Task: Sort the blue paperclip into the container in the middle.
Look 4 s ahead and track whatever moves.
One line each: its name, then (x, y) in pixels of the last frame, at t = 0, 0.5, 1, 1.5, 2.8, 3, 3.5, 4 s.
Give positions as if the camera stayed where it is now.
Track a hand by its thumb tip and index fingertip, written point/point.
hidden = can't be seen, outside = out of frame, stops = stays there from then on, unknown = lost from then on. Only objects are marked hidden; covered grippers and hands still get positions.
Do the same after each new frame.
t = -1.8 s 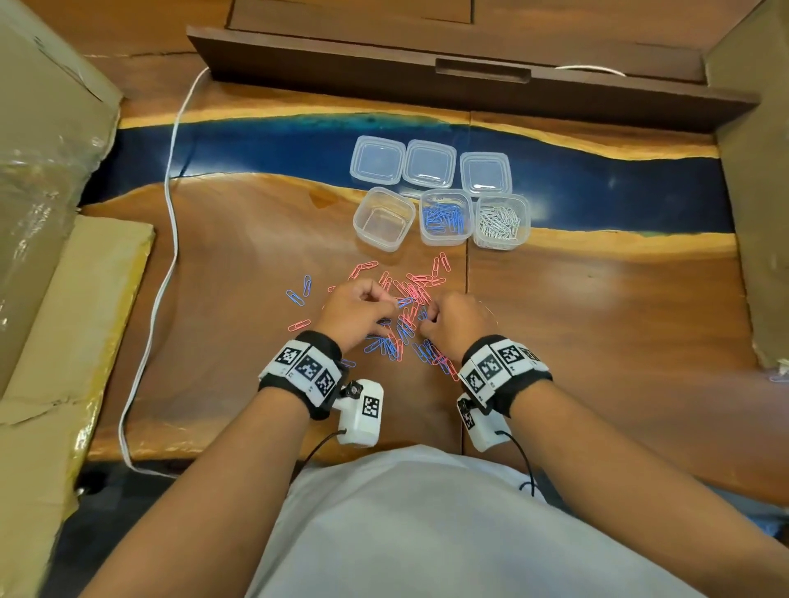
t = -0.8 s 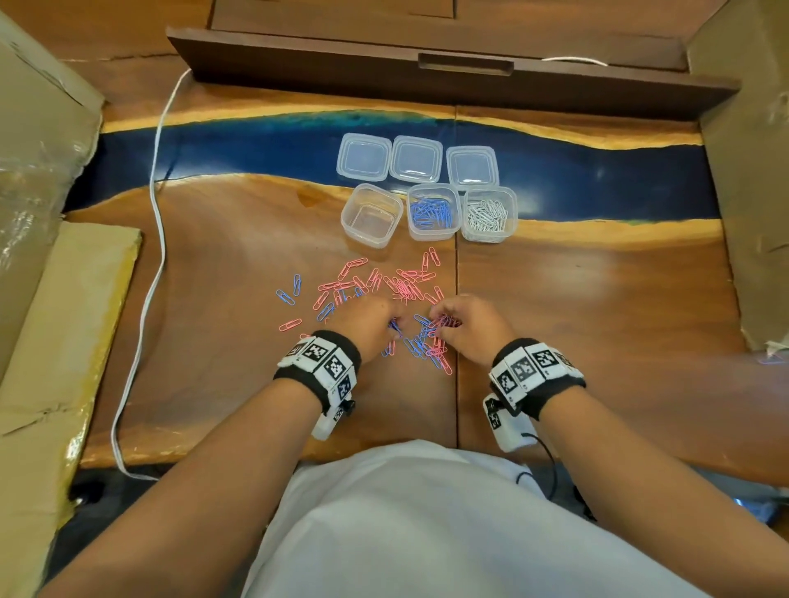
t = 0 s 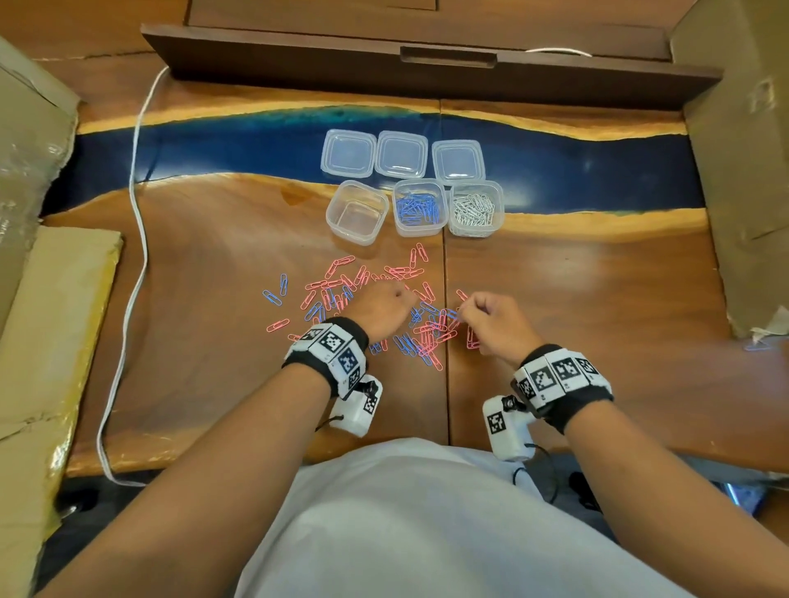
bunch of blue paperclips: hidden (473, 312) hidden hidden hidden hidden hidden (445, 366)
bunch of blue paperclips: hidden hidden hidden (393, 303) hidden hidden hidden (326, 332)
left hand: (410, 296)/(402, 310) (417, 313)/(411, 305) (404, 314)/(407, 301) (394, 305)/(394, 317) (361, 343)/(366, 344) (378, 343)/(380, 328) (377, 339)/(371, 341) (338, 330)/(353, 328)
right hand: (463, 310)/(462, 323) (464, 300)/(469, 300) (438, 312)/(440, 322) (446, 315)/(447, 319) (427, 329)/(428, 330) (423, 328)/(423, 320) (420, 328)/(434, 330) (437, 359)/(438, 349)

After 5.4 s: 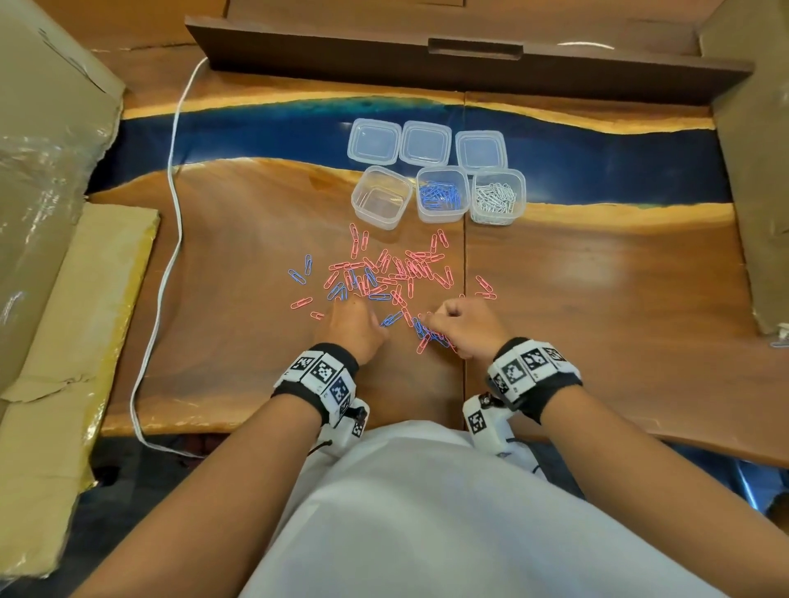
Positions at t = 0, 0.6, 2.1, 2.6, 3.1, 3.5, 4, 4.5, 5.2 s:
bunch of blue paperclips: hidden hidden (488, 321) (478, 342) (469, 328) (462, 318) (464, 210) hidden hidden
bunch of blue paperclips: hidden hidden hidden hidden hidden (364, 327) (398, 239) hidden hidden
left hand: (378, 331)/(375, 335) (363, 332)/(360, 328) (419, 326)/(414, 331) (415, 335)/(405, 342) (377, 335)/(376, 329) (376, 324)/(380, 306) (409, 231)/(421, 221) (439, 161)/(433, 174) (334, 345)/(341, 337)
right hand: (424, 319)/(440, 330) (428, 319)/(430, 326) (469, 313)/(478, 312) (463, 336)/(468, 329) (442, 334)/(441, 344) (458, 301)/(456, 308) (457, 201)/(454, 189) (473, 172)/(472, 171) (402, 328)/(387, 317)

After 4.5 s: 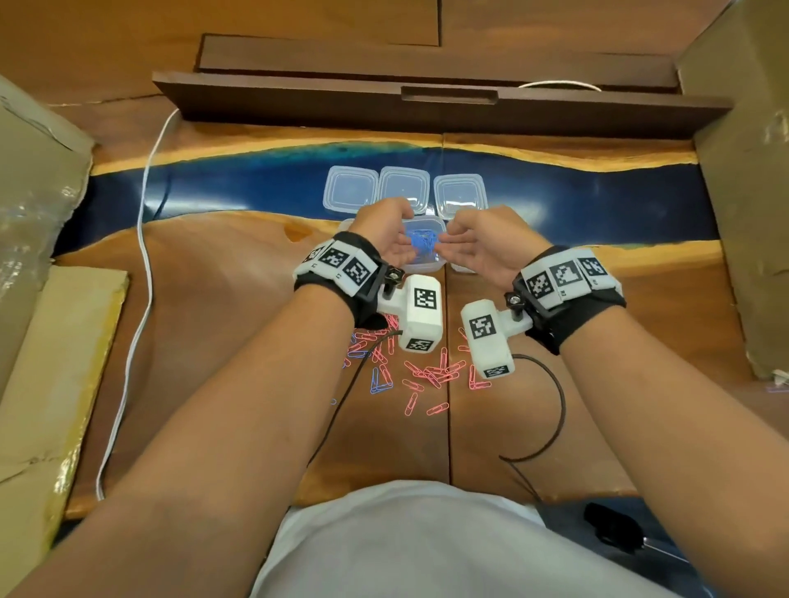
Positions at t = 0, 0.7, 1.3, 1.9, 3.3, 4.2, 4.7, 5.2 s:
left hand: (413, 219)/(409, 228) (312, 410)/(318, 402) (328, 398)/(323, 405) (341, 363)/(321, 372) (308, 344)/(297, 348) (296, 352)/(304, 358) (286, 348)/(281, 359) (305, 358)/(304, 364)
right hand: (448, 231)/(447, 230) (382, 389)/(367, 377) (385, 383)/(389, 390) (359, 363)/(365, 360) (380, 351)/(368, 341) (362, 328)/(359, 336) (354, 331)/(355, 339) (341, 332)/(338, 337)

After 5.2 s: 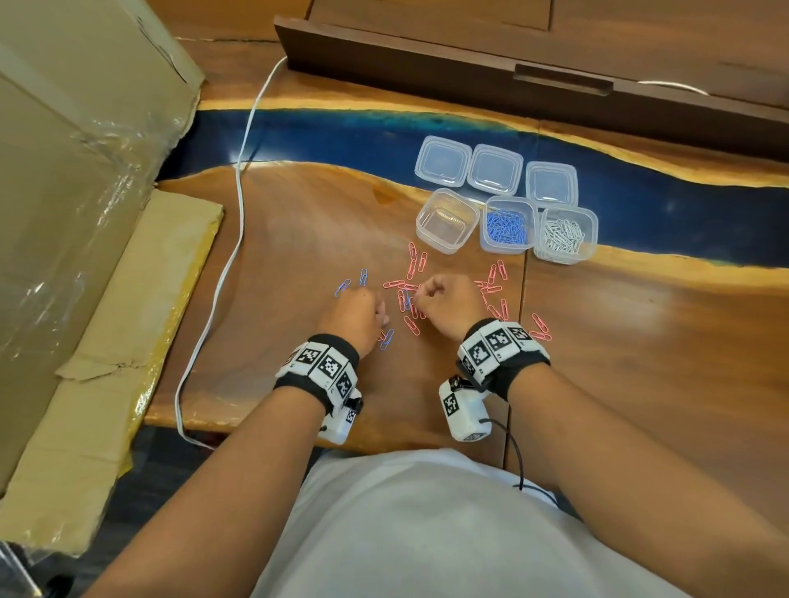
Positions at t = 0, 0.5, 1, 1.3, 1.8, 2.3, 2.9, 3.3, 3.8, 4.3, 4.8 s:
bunch of blue paperclips: hidden hidden hidden hidden hidden hidden hidden (406, 301) (476, 362) (506, 344) hidden
bunch of blue paperclips: hidden hidden hidden hidden hidden hidden hidden (348, 337) (385, 311) (425, 284) (467, 256)
left hand: (379, 317)/(379, 322) (356, 320)/(358, 312) (364, 307)/(364, 313) (340, 288)/(342, 294) (342, 287)/(334, 283) (343, 286)/(339, 287) (330, 289)/(333, 291) (352, 322)/(366, 328) (387, 337)/(389, 345) (394, 332)/(393, 345) (480, 241)/(494, 236)
right hand: (419, 298)/(417, 301) (415, 301)/(412, 311) (413, 312)/(421, 321) (411, 303)/(424, 319) (390, 283)/(403, 280) (363, 276)/(369, 279) (361, 276)/(364, 278) (397, 286)/(396, 285) (465, 353)/(463, 343) (487, 331)/(488, 329) (532, 181)/(525, 208)

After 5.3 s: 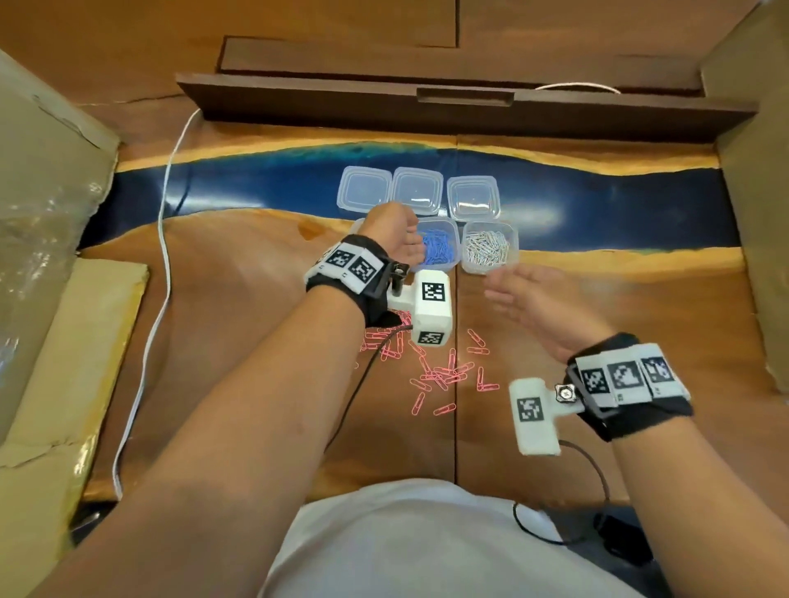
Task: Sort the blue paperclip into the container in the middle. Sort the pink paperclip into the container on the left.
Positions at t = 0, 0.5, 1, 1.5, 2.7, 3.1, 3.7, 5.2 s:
bunch of pink paperclips: hidden hidden (396, 337) (398, 349) (385, 349) (394, 343) (363, 239) (366, 256)
bunch of pink paperclips: hidden hidden (362, 336) (366, 338) (369, 351) (374, 348) (362, 337) hidden
left hand: (416, 227)/(418, 233) (290, 363)/(276, 333) (337, 325)/(348, 281) (369, 376)/(344, 327) (377, 372)/(364, 312) (370, 352)/(369, 345) (367, 339)/(365, 338) (357, 364)/(357, 339)
right hand: (488, 278)/(485, 276) (453, 391)/(454, 348) (419, 340)/(407, 291) (404, 404)/(425, 335) (388, 363)/(379, 334) (386, 350)/(389, 344) (359, 247)/(366, 237) (368, 357)/(359, 333)

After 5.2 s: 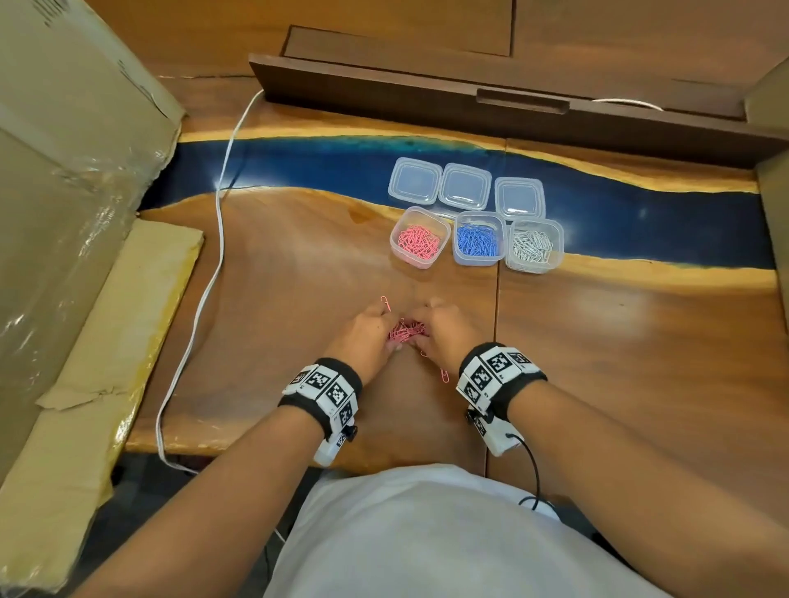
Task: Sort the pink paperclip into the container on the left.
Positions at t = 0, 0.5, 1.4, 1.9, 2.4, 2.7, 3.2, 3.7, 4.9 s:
bunch of pink paperclips: (398, 334) (399, 330) (398, 308) (415, 230) hidden hidden hidden hidden hidden
bunch of pink paperclips: hidden hidden (425, 337) (425, 337) (420, 336) (415, 335) (413, 328) (420, 238) hidden
bunch of pink paperclips: hidden hidden hidden hidden (381, 339) (391, 331) (400, 332) (400, 333) (363, 324)
left hand: (399, 345)/(398, 322) (398, 337)/(397, 341) (393, 320)/(403, 317) (430, 244)/(418, 228) (380, 352)/(388, 309) (388, 335)/(380, 329) (387, 329)/(384, 328) (417, 357)/(390, 319) (363, 330)/(372, 335)
right hand: (410, 339)/(401, 316) (414, 329)/(404, 326) (444, 219)/(442, 215) (443, 371)/(441, 357) (427, 346)/(410, 319) (420, 337)/(420, 332) (419, 333)/(422, 333) (427, 243)/(425, 236) (428, 346)/(436, 343)

